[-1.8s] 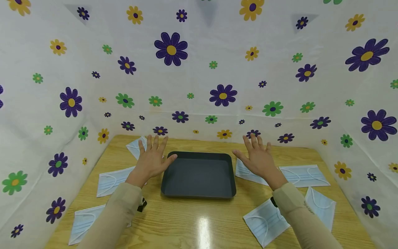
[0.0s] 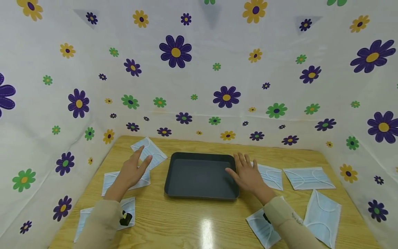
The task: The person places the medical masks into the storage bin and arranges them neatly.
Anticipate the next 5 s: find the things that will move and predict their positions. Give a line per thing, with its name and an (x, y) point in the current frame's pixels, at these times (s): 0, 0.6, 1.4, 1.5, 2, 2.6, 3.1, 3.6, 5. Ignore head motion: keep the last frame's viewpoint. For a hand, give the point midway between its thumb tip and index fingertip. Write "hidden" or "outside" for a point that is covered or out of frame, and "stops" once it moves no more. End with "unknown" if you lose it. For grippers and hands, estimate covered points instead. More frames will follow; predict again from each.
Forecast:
left hand: (150, 150) (131, 152) (104, 167) (103, 169) (102, 175) (105, 176) (107, 175) (107, 176) (108, 171)

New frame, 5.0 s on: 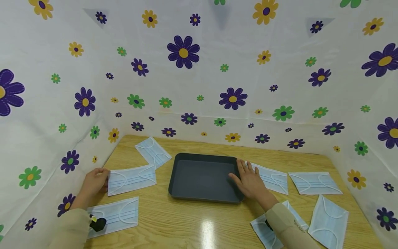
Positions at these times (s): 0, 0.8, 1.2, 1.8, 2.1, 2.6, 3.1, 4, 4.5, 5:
light blue medical mask: (132, 180) (131, 179) (129, 178) (129, 176) (131, 173) (137, 171) (144, 170) (160, 169) (169, 170) (179, 171)
left hand: (113, 170) (114, 171) (112, 170) (113, 168) (114, 166) (122, 164) (129, 162) (145, 161) (155, 160) (164, 160)

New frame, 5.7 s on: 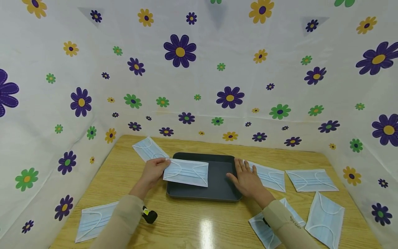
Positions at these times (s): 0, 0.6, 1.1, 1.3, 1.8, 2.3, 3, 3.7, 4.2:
light blue medical mask: (187, 172) (194, 174) (198, 176) (200, 176) (200, 176) stops
left hand: (172, 159) (180, 160) (184, 161) (185, 161) (185, 162) (183, 163) (179, 160) (156, 151) (143, 147)

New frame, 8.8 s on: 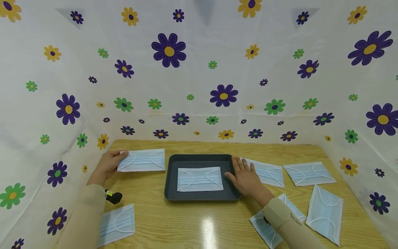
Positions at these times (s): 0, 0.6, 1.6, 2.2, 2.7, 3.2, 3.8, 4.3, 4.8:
light blue medical mask: (142, 160) (145, 159) (170, 167) (182, 169) (193, 171) (198, 173) (200, 175) stops
left hand: (131, 150) (134, 151) (158, 157) (170, 158) (180, 160) (186, 162) stops

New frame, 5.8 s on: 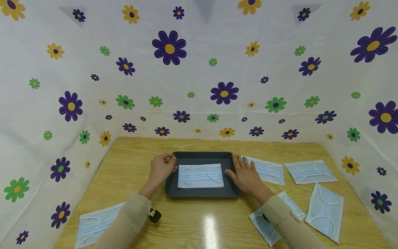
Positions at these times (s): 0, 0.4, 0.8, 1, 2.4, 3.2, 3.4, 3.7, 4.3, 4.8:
light blue medical mask: (101, 223) (101, 223) (101, 223) (101, 223) (101, 223) (110, 221) (111, 220) (112, 221) (120, 213) (123, 211)
left hand: (177, 156) (167, 158) (150, 165) (141, 170) (81, 204) (89, 203) (90, 204) (93, 205) (96, 199) (103, 198)

